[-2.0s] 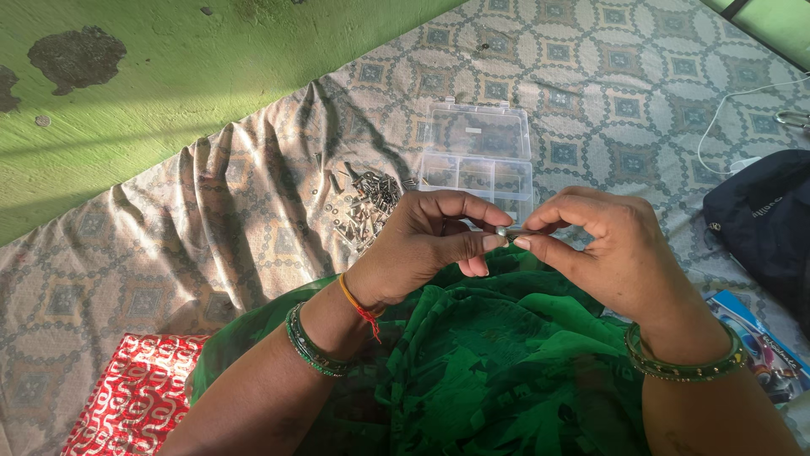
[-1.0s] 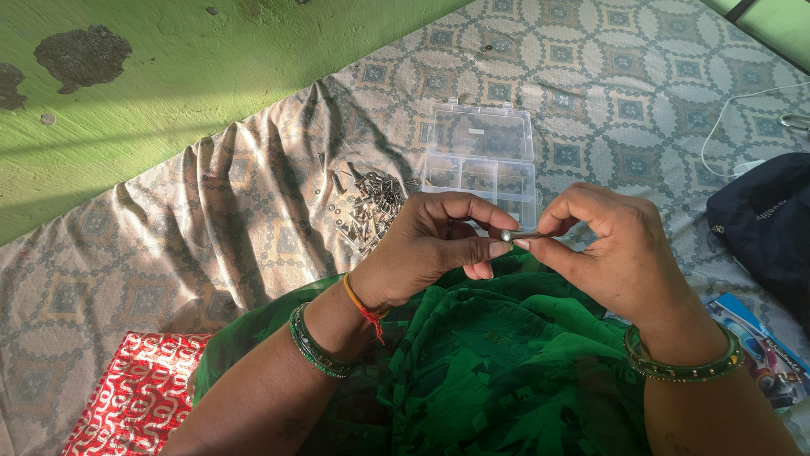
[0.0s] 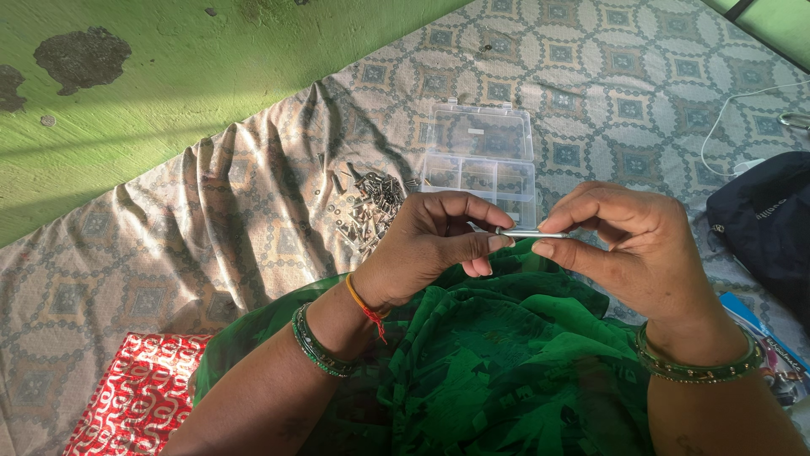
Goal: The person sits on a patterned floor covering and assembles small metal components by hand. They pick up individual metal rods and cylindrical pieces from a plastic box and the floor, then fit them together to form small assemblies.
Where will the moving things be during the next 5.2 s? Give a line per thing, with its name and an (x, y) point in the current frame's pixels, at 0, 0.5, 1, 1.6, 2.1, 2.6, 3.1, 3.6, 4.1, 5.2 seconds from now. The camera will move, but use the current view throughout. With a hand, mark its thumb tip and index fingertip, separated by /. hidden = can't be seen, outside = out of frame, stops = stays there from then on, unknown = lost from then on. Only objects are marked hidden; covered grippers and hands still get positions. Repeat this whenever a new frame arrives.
long silver bolt: (533, 233) (530, 231) (511, 233) (503, 212) (520, 200) (519, 209) (515, 213) hidden hidden hidden
long silver bolt: hidden hidden hidden hidden hidden hidden hidden hidden (437, 185) (511, 199)
left hand: (494, 242)/(505, 223) (495, 232)/(503, 229) (495, 242)/(511, 225) (482, 214)/(494, 204) (412, 166)/(415, 163) (358, 196)/(354, 195) (373, 213)/(369, 213) (378, 225)/(372, 218) (425, 184)/(423, 191) (504, 198)/(493, 202)
right hand: (545, 250)/(549, 235) (539, 244)/(542, 229) (513, 240)/(508, 223) (514, 225)/(510, 209) (515, 209)/(514, 199) (523, 211)/(521, 209) (528, 214)/(519, 214) (516, 213)/(509, 206) (481, 204)/(480, 190) (500, 200)/(502, 193)

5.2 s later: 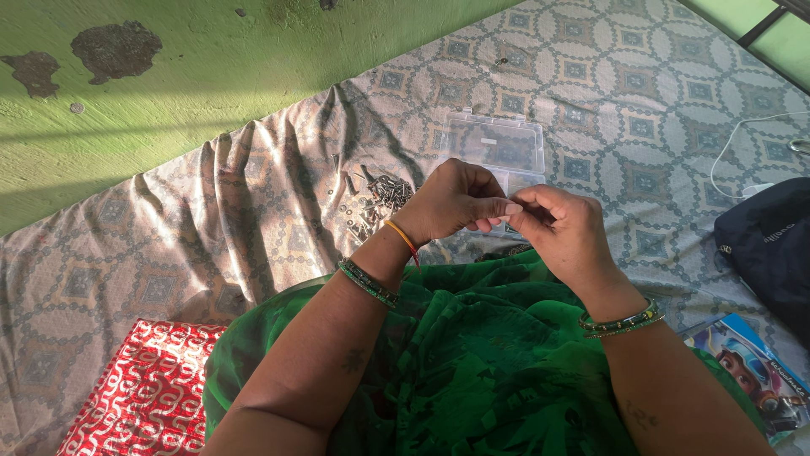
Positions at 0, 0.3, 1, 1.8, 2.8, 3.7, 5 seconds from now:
long silver bolt: (519, 209) (512, 205) (510, 196) (509, 193) (507, 195) (511, 206) (523, 211)
left hand: (513, 208)/(501, 211) (506, 198)/(503, 195) (496, 189)/(495, 189) (498, 180)/(486, 196) (501, 200)/(512, 186) (503, 211)/(516, 198) (505, 215)/(514, 207)
right hand: (508, 210)/(510, 203) (511, 211)/(509, 197) (517, 209)/(513, 191) (525, 203)/(521, 187) (514, 213)/(506, 198) (515, 219)/(511, 206) (523, 219)/(528, 202)

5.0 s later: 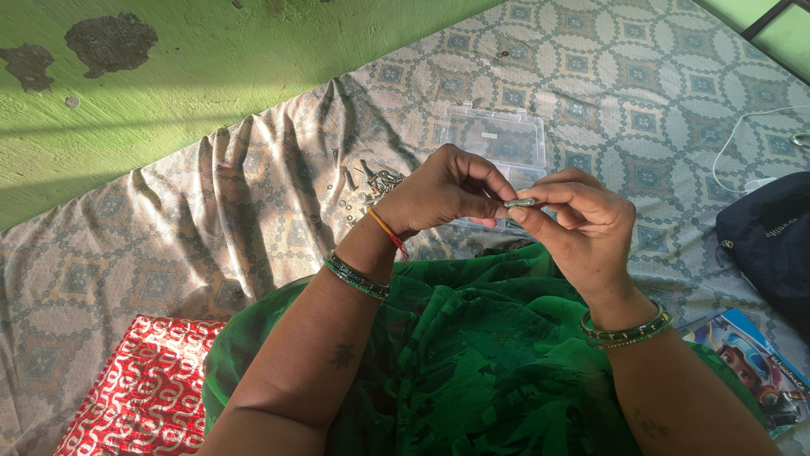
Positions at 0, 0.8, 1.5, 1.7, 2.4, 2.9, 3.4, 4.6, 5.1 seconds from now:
long silver bolt: (520, 203) (512, 198) (510, 193) (504, 188) (495, 187) (471, 194) (463, 190) (477, 189) (503, 190)
left hand: (502, 208)/(512, 199) (504, 182)/(496, 203) (504, 198)/(499, 195) (508, 202)/(503, 193) (500, 200)/(493, 194) (408, 160)/(406, 164) (367, 183)/(364, 183) (397, 179)/(404, 177) (497, 197)/(490, 190)
right hand: (521, 211)/(526, 194) (521, 205)/(524, 197) (518, 203)/(518, 189) (506, 207)/(501, 197) (496, 210)/(495, 197) (475, 203)/(476, 193) (468, 195)/(467, 191) (482, 191)/(472, 184) (510, 199)/(507, 187)

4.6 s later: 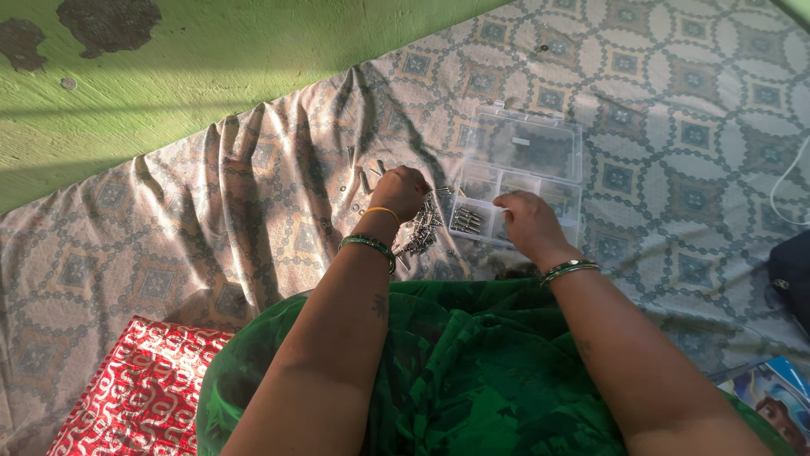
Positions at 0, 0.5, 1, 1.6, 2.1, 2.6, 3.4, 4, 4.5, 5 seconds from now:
long silver bolt: (502, 209) (535, 226) (556, 249) (577, 276) (591, 291) (595, 290) (584, 280) (602, 284) (603, 284) (594, 285)
left hand: (419, 192)/(425, 190) (527, 233)/(520, 223) (558, 260)/(560, 251) (575, 296)/(583, 279) (576, 299)/(593, 288) (579, 300)/(596, 289) (581, 294)/(592, 280) (570, 287)/(582, 270) (573, 290)/(578, 284) (570, 259)/(558, 290)
right hand: (508, 212)/(497, 203) (542, 237)/(538, 223) (561, 281)/(550, 265) (568, 285)/(566, 272) (575, 290)/(573, 274) (577, 286)/(578, 273) (579, 285)/(583, 273) (595, 292)/(598, 273) stops

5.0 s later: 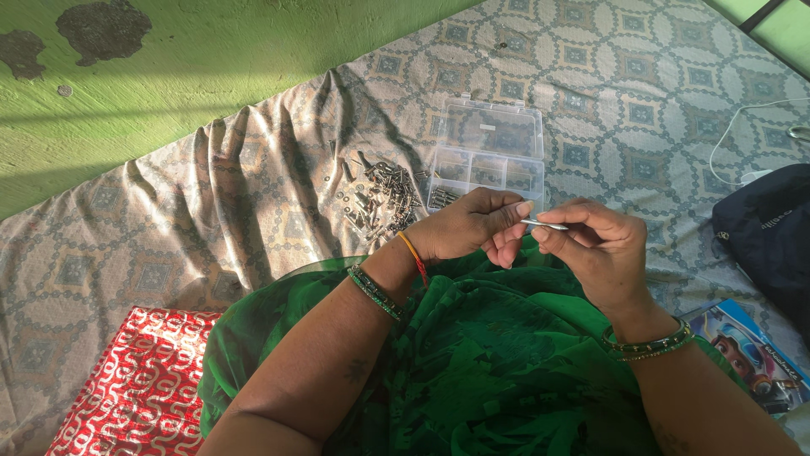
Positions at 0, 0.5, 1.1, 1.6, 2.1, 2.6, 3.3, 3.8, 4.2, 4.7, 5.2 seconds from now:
long silver bolt: (544, 224) (534, 237) (530, 242) (537, 216) (540, 205) (553, 227) (556, 233) (537, 214) (537, 207) (519, 223) (532, 201)
left hand: (523, 204)/(516, 236) (534, 206)/(517, 256) (535, 207)/(514, 257) (532, 195)/(523, 232) (527, 205)/(519, 204) (540, 234)/(547, 223) (544, 238)/(549, 226) (533, 216)/(530, 207) (531, 211)/(530, 211) (520, 202)/(515, 231) (439, 168)/(431, 172)
right hand: (542, 234)/(543, 217) (527, 244)/(526, 230) (520, 247)/(528, 232) (550, 223)/(551, 213) (551, 220)/(554, 208) (540, 229)/(539, 215) (538, 233)/(538, 217) (549, 223)/(552, 210) (552, 215)/(553, 199) (523, 230)/(518, 217) (541, 206)/(541, 198)

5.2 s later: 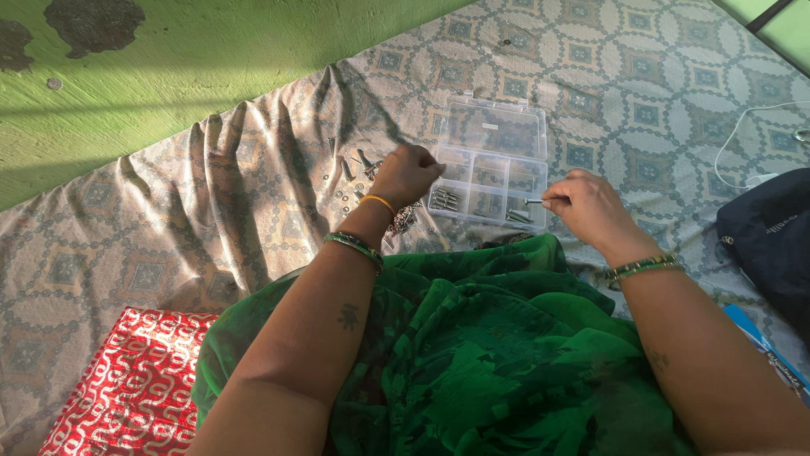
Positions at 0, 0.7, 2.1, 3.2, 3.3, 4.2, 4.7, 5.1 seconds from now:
long silver bolt: (347, 170) hidden (436, 154) (549, 237) (553, 242) (570, 231) (576, 233) (577, 235)
left hand: (442, 167)/(433, 171) (361, 154)/(367, 145) (428, 156)/(431, 153) (537, 241)/(535, 232) (538, 245)/(537, 236) (539, 230)/(537, 214) stops
right hand: (545, 207)/(545, 199) (549, 207)/(545, 207) (523, 188)/(519, 180) (531, 245)/(526, 235) (532, 245)/(529, 236) (566, 233)/(573, 216) (578, 234)/(583, 219) (578, 237)/(584, 221)

